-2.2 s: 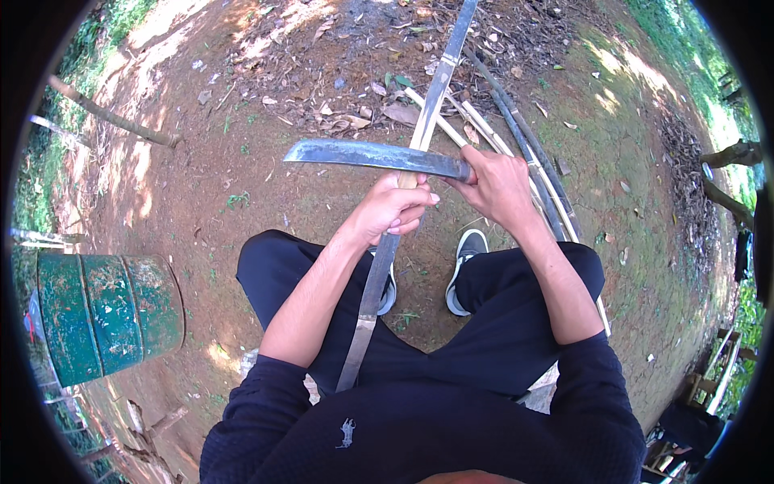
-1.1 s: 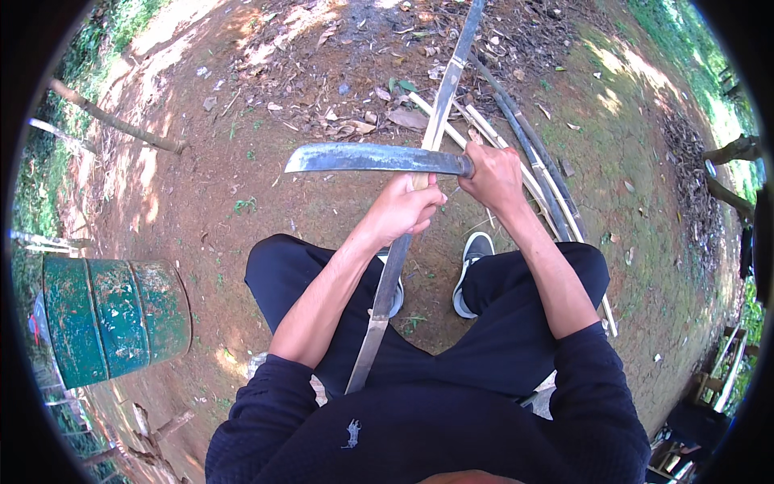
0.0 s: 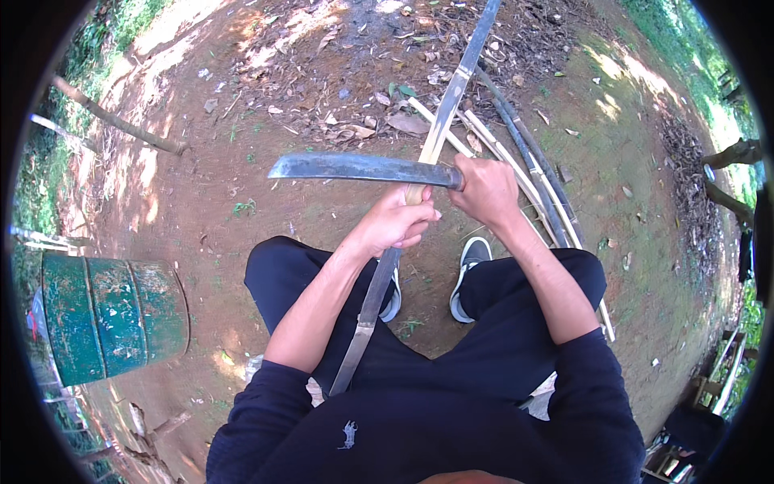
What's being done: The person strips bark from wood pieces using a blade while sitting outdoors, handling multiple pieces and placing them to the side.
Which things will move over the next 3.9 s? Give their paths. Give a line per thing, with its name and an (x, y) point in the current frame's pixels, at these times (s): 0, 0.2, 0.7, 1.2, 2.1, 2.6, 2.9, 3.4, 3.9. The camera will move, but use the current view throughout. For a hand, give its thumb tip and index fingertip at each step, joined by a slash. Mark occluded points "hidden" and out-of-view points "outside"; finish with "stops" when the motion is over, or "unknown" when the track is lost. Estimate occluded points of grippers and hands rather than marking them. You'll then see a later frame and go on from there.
machete with reddish handle: (385, 169) (386, 176) (382, 182) (406, 154) (390, 177) (402, 151) (409, 145) (480, 79) (400, 138)
right hand: (458, 181)/(463, 174) (459, 181)/(466, 175) (461, 170)/(468, 170) (474, 161)/(483, 158) (466, 165)/(470, 167) (472, 174)/(480, 167) (477, 160)/(480, 146) (507, 131)/(513, 134) (471, 157)/(477, 156)

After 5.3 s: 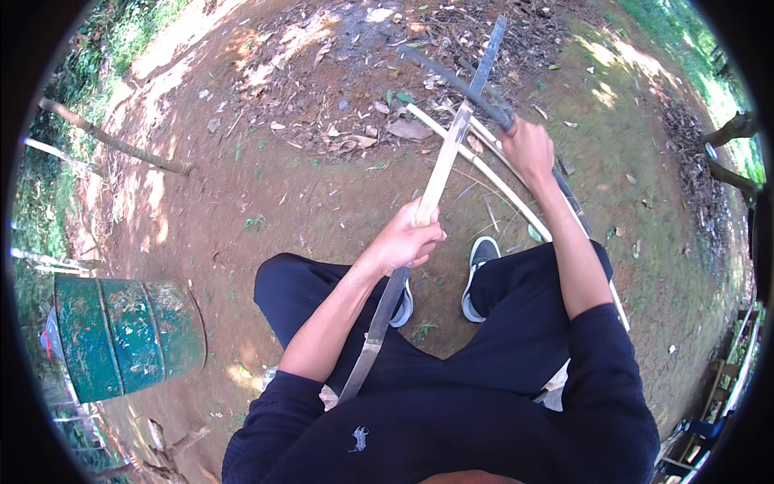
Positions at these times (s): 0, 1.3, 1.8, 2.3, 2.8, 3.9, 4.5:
machete with reddish handle: (469, 93) (424, 128) (431, 112) (409, 139) (506, 81) (390, 171) (417, 122)
partly shaved bamboo strip: (428, 203) (426, 203) (424, 203) (423, 198) (438, 195) (405, 195) (415, 193)
left hand: (444, 235)/(433, 217) (440, 233)/(432, 218) (438, 234)/(431, 218) (446, 221)/(432, 212) (425, 196)/(436, 235) (418, 186)/(427, 200) (430, 185)/(428, 199)
right hand: (507, 127)/(510, 133) (485, 145)/(494, 146) (485, 144)/(489, 145) (472, 160)/(477, 156) (466, 137)/(479, 153) (467, 175)/(472, 169) (477, 149)/(484, 151)

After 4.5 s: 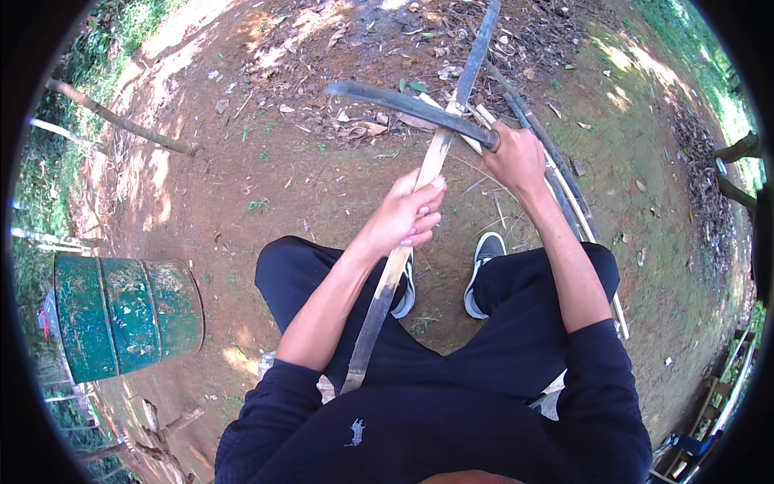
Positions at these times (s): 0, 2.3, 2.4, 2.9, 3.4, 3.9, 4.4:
machete with reddish handle: (428, 113) (409, 148) (428, 109) (421, 127) (412, 147) (458, 99) (549, 92)
partly shaved bamboo strip: (423, 184) (419, 185) (425, 182) (421, 183) (417, 180) (422, 176) (421, 168)
left hand: (439, 177)/(436, 191) (438, 184)/(431, 196) (445, 180)/(439, 191) (440, 177)/(436, 186) (435, 179)/(434, 187) (434, 178)/(438, 183) (423, 173)/(450, 178)
right hand: (488, 144)/(495, 146) (481, 146)/(490, 147) (489, 141)/(495, 144) (487, 147)/(492, 149) (488, 143)/(497, 145) (514, 132)/(519, 137) (527, 100)/(503, 112)

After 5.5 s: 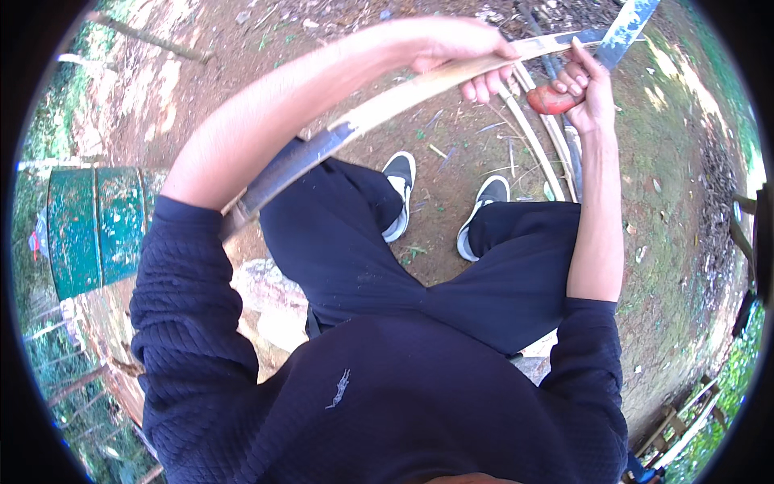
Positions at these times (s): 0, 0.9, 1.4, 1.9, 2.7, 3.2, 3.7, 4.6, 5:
machete with reddish handle: (612, 46) (612, 35) (632, 46) (651, 59) (678, 82) (685, 71) (650, 52) (491, 2) (513, 6)
partly shaved bamboo strip: (466, 69) (507, 46) (530, 35) (535, 38) (541, 42) (535, 17) (508, 15) (371, 5) (375, 40)
left hand: (516, 54)/(507, 77) (497, 5)/outside (530, 44)/(526, 28) (309, 206)/(308, 171) (276, 160)/(279, 125) (333, 184)/(353, 144) (483, 50)/(470, 3) outside outside
right hand: (576, 45)/(566, 54) (592, 12)/(557, 7) (595, 10)/(592, 20) unknown

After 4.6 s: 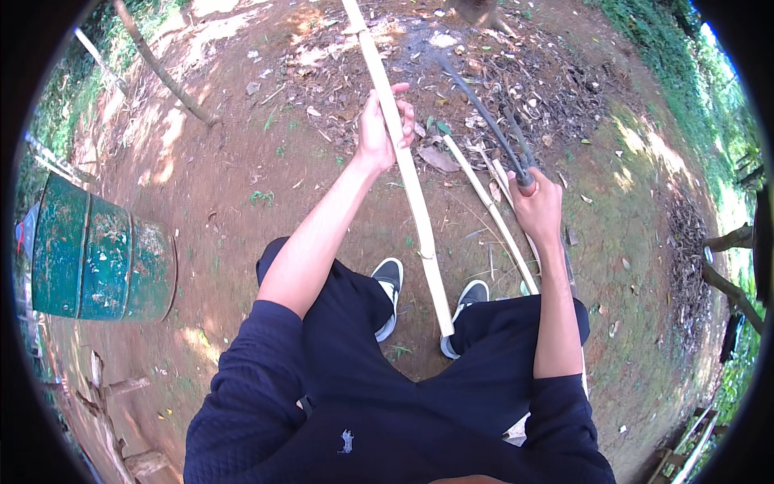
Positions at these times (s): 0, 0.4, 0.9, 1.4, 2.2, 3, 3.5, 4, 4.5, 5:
machete with reddish handle: (496, 127) (514, 132) (522, 133) (526, 136) (523, 130) (525, 119) (505, 146) (488, 152) (460, 166) (410, 209)
partly shaved bamboo strip: (392, 119) (386, 149) (374, 126) (389, 92) (413, 142) (398, 208) (402, 289) (399, 293) (412, 253) (401, 268)
left hand: (370, 89)/(406, 89) (366, 101)/(392, 103) (357, 100)/(376, 96) (395, 88)/(395, 82) (425, 146)/(406, 144) (420, 207)/(401, 213) (412, 262)/(404, 299) (449, 239)/(449, 254) (440, 205)/(446, 220) (438, 228)/(428, 243)
right hand: (512, 175)/(523, 186) (514, 183)/(525, 198) (525, 186)/(535, 201) (527, 183)/(536, 200) (518, 181)/(524, 199) (512, 173)/(517, 176) (478, 196)/(474, 192) (463, 204)/(463, 196) (499, 214)/(511, 222) (475, 236)/(480, 231)

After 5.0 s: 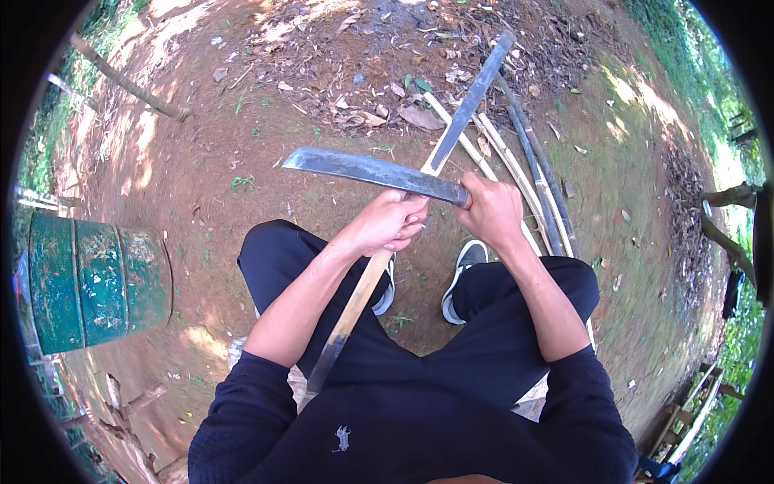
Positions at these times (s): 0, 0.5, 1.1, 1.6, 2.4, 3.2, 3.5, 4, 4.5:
machete with reddish handle: (393, 175) (477, 116) (382, 178) (382, 164) (390, 172) (382, 163) (386, 168) (397, 160) (511, 89)
partly shaved bamboo strip: (389, 242) (390, 242) (386, 244) (384, 232) (383, 237) (382, 229) (379, 230) (380, 227) (368, 231)
left hand: (425, 194)/(416, 211) (427, 201)/(435, 202) (432, 219)/(427, 209) (430, 213)/(423, 200) (428, 215)/(425, 205) (424, 209)/(415, 196) (421, 212)/(415, 198) (427, 207)/(424, 191) (418, 212)/(417, 196)
right hand: (468, 198)/(472, 192) (505, 166)/(511, 168) (451, 193)/(457, 188) (449, 197)/(453, 190) (454, 186)/(463, 182) (451, 187)/(457, 182) (455, 187)/(462, 180) (463, 179)/(470, 171) (515, 149)/(520, 150)

